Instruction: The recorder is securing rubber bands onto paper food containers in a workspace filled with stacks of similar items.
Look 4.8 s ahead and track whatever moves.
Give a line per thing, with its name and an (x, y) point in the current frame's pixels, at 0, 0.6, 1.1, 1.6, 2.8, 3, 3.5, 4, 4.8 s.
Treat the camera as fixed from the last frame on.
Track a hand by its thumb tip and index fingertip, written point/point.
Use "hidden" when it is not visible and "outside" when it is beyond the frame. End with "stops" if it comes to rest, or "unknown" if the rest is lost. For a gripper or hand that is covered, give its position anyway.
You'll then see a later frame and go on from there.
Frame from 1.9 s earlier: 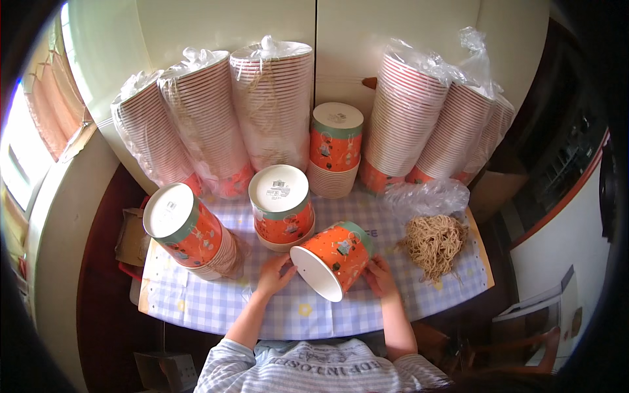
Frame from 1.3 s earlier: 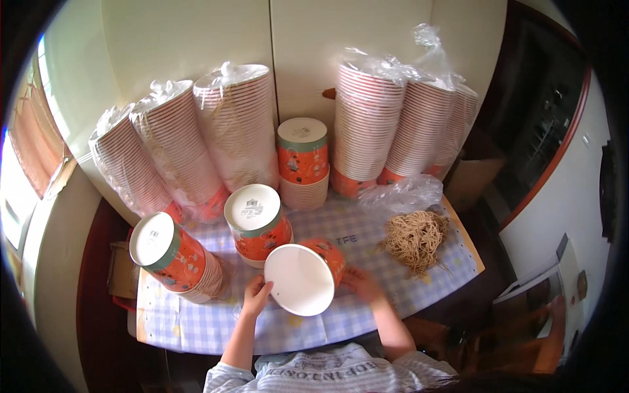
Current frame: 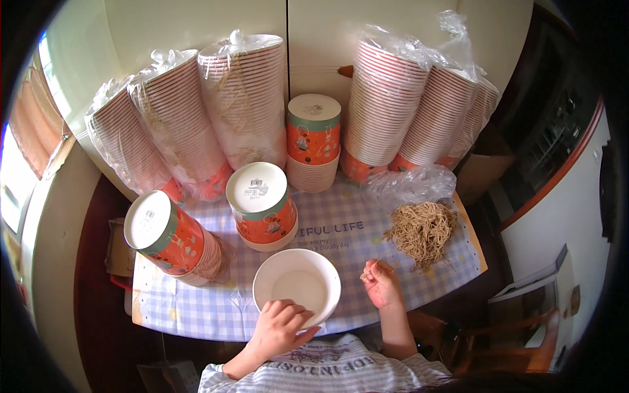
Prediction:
orange paper bucket with white inside: (297, 287) (284, 281) stops
piece of tan twine: (372, 269) (362, 288) (356, 289) (355, 292) (344, 295) (343, 295) (345, 283) (343, 284) (338, 283)
left hand: (314, 326)/(311, 315) (282, 322)/(284, 320) (302, 316)/(299, 304) (320, 308)/(322, 302) (323, 310)/(321, 307) (322, 309)/(319, 307) (329, 312)/(322, 298) (329, 312)/(321, 298) (324, 292)/(319, 285)
right hand: (372, 265)/(369, 264) (336, 304)/(337, 299) (343, 293)/(341, 290) (339, 300)/(339, 298) (326, 308)/(327, 303) (326, 304)/(328, 302) (335, 283)/(335, 285) stops

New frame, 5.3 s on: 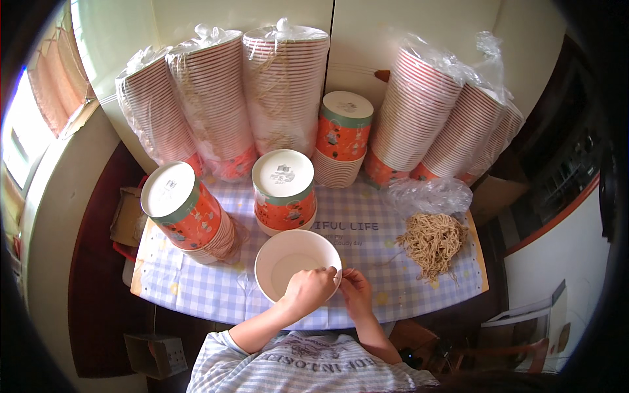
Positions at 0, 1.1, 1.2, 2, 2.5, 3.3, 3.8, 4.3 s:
piece of tan twine: (346, 279) (372, 273) (372, 272) (353, 269) (352, 271) (342, 271) stops
left hand: (332, 279)/(326, 278) (351, 273)/(353, 266) (351, 275)/(354, 268) (350, 268)/(350, 269) (347, 267)/(345, 267) (339, 276)/(337, 265) (340, 269)/(336, 258) (339, 277)/(338, 272)
right hand: (342, 279)/(341, 275) (365, 270)/(361, 259) (364, 269)/(360, 258) (352, 270)/(351, 269) (356, 271)/(357, 271) (338, 276)/(349, 255) (340, 276)/(346, 268) (345, 269)/(357, 261)

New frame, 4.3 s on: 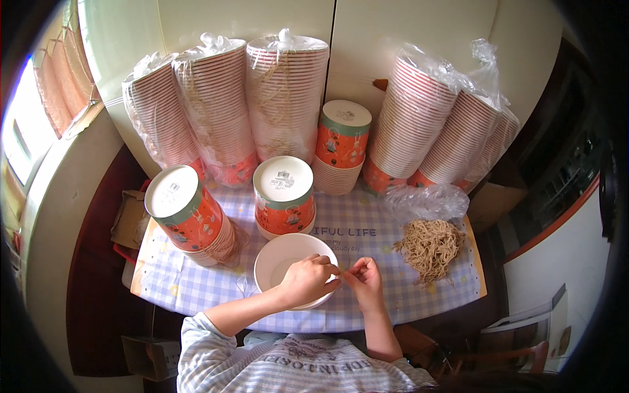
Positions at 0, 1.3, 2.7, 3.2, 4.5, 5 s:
right hand: (343, 272)/(354, 265) (340, 276)/(352, 269) (340, 278)/(349, 271) (340, 278)/(348, 271) (339, 282)/(342, 279) (343, 282)/(345, 282)

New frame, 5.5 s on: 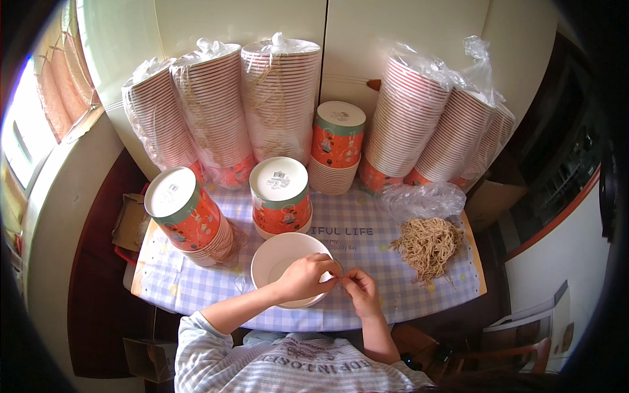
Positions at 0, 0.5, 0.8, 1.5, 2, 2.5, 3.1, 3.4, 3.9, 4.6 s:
orange paper bucket with white inside: (291, 269) (291, 269) (291, 269) (291, 269) (291, 269) (291, 269) (288, 269) (291, 268) (296, 264) (334, 250)
piece of tan twine: (339, 278) (340, 279) (340, 278) (341, 279) (336, 280) (336, 279) (336, 281) (336, 284) (343, 290) (342, 305)
left hand: (334, 281)/(337, 275) (337, 282)/(338, 276) (335, 283)/(338, 276) (334, 282)/(333, 277) (331, 278)/(332, 276) (333, 276)/(333, 276) (329, 271)/(327, 268) (334, 273)/(331, 270) (299, 308)/(301, 298) (296, 274)/(301, 259)
right hand: (342, 279)/(343, 279) (338, 284)/(341, 275) (343, 278)/(344, 277) (342, 280)/(345, 278) (337, 283)/(339, 281) (337, 282)/(339, 281) (338, 285)/(341, 285) (338, 287)/(340, 288) (344, 298)/(345, 297) (306, 325)/(301, 325)

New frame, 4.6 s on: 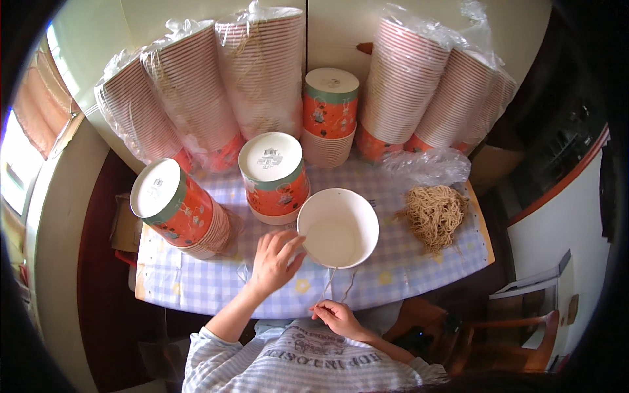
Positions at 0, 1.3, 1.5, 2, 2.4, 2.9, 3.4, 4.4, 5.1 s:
orange paper bucket with white inside: (337, 228) (337, 228) (336, 231) (340, 231) (341, 231) (338, 229) (346, 236) (346, 236) (351, 238)
piece of tan twine: (350, 285) (351, 289) (352, 289) (352, 290) (353, 288) (380, 292) (421, 284) (369, 311) (314, 271)
left hand: (300, 257)/(304, 242) (330, 285)/(328, 286) (331, 277)/(330, 280) (334, 272)/(332, 275) (304, 262)/(302, 259) (323, 269)/(322, 257) (351, 281)/(354, 274) (338, 301)/(334, 295) (278, 258)/(273, 254)
right hand: (316, 309)/(310, 310) (318, 317)/(317, 314) (318, 321)/(317, 317) (318, 322)/(320, 322) (349, 327)/(345, 327) (440, 318)/(434, 317) (467, 295)/(456, 296) (346, 310)/(335, 303) (333, 277)/(329, 256)

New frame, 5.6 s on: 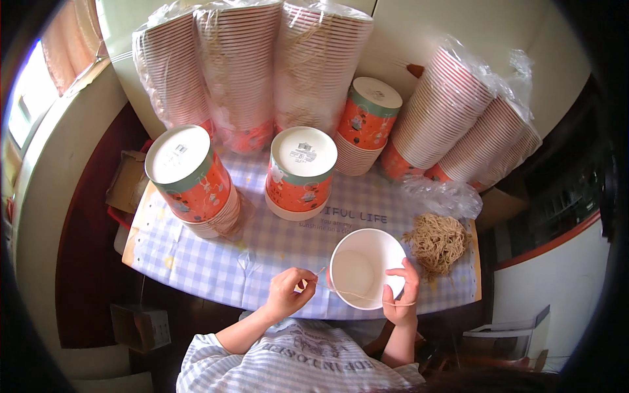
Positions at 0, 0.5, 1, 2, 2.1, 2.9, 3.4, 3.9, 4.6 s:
piece of tan twine: (356, 297) (352, 313) (375, 314) (367, 314) (365, 311) (359, 307) (354, 285) (362, 283) (352, 286)
left hand: (313, 280)/(311, 278) (315, 283)/(314, 280) (341, 286)/(339, 283) (330, 287)/(329, 284) (326, 289)/(326, 284) (330, 291)/(330, 286) (329, 272)/(330, 266) (337, 280)/(336, 278) (338, 285)/(341, 280)
right hand: (379, 288)/(408, 272) (340, 288)/(350, 261) (358, 291)/(369, 264) (339, 294)/(342, 280) (340, 291)/(337, 283) (335, 287)/(340, 284) (345, 284)/(349, 286) (356, 286)/(355, 290) (357, 286)/(356, 288)

